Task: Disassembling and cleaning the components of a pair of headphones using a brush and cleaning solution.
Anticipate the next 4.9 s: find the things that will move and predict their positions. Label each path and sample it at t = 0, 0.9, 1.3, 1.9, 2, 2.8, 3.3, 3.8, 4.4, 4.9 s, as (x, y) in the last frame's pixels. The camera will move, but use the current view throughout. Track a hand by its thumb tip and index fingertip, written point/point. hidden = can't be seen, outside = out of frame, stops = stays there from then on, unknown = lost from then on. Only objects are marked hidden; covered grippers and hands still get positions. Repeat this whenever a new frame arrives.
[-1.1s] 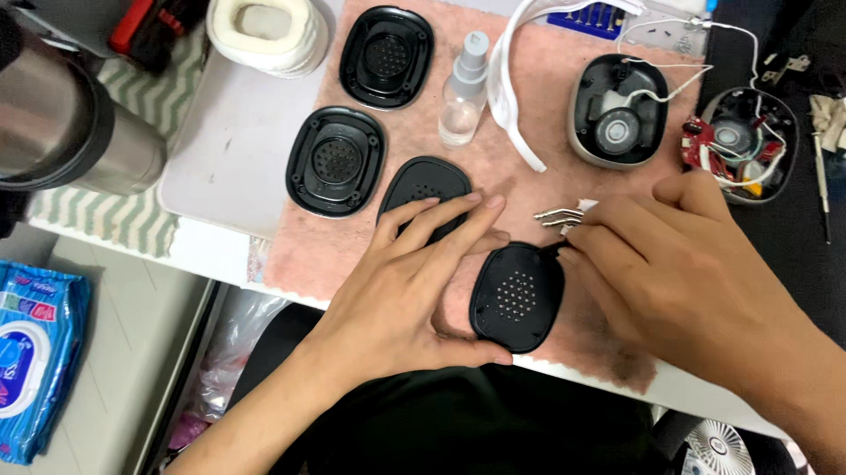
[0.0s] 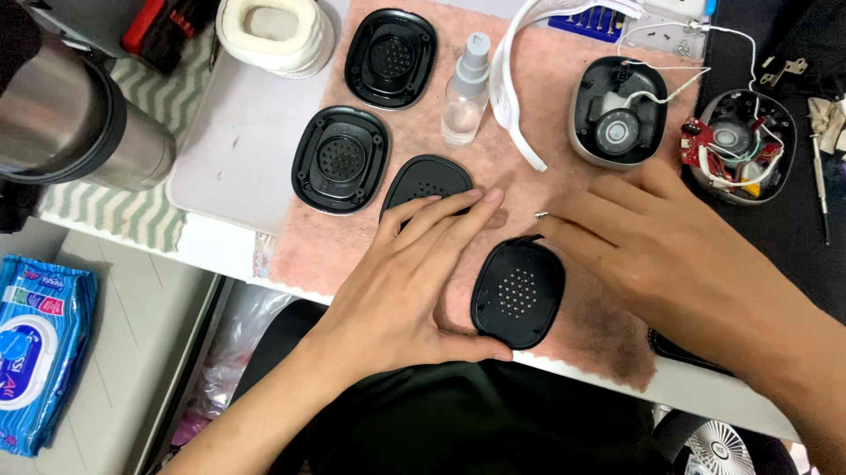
black perforated earcup plate: (518, 293) (504, 305) (498, 308) (507, 307) (510, 306) (508, 304) (508, 308) (515, 310) (527, 297) (522, 291)
small black cleaning brush: (534, 237) hidden hidden hidden hidden hidden hidden (573, 285) hidden hidden
left hand: (510, 363)/(496, 202) (506, 361)/(491, 196) (500, 362)/(491, 206) (483, 357)/(508, 227) (483, 356)/(510, 226) (485, 359)/(508, 226) (482, 355)/(508, 228) (484, 360)/(509, 222) (510, 353)/(510, 216) (508, 355)/(509, 213)
right hand: (584, 240)/(543, 225) (502, 302)/(501, 278) (508, 306)/(513, 291) (510, 348)/(530, 355) (511, 338)/(531, 350) (500, 348)/(527, 364) (544, 379)/(555, 379) (580, 295)/(566, 273) (548, 358)/(546, 344) (535, 334)/(528, 340)

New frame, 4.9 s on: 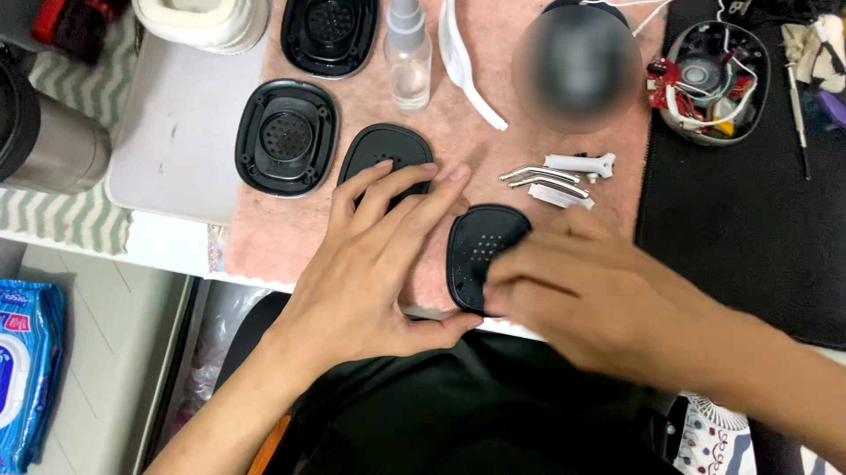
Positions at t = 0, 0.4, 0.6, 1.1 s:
right hand: (504, 299)/(498, 305) (494, 244)/(496, 237) (490, 320)/(487, 324) (509, 282)/(504, 275)

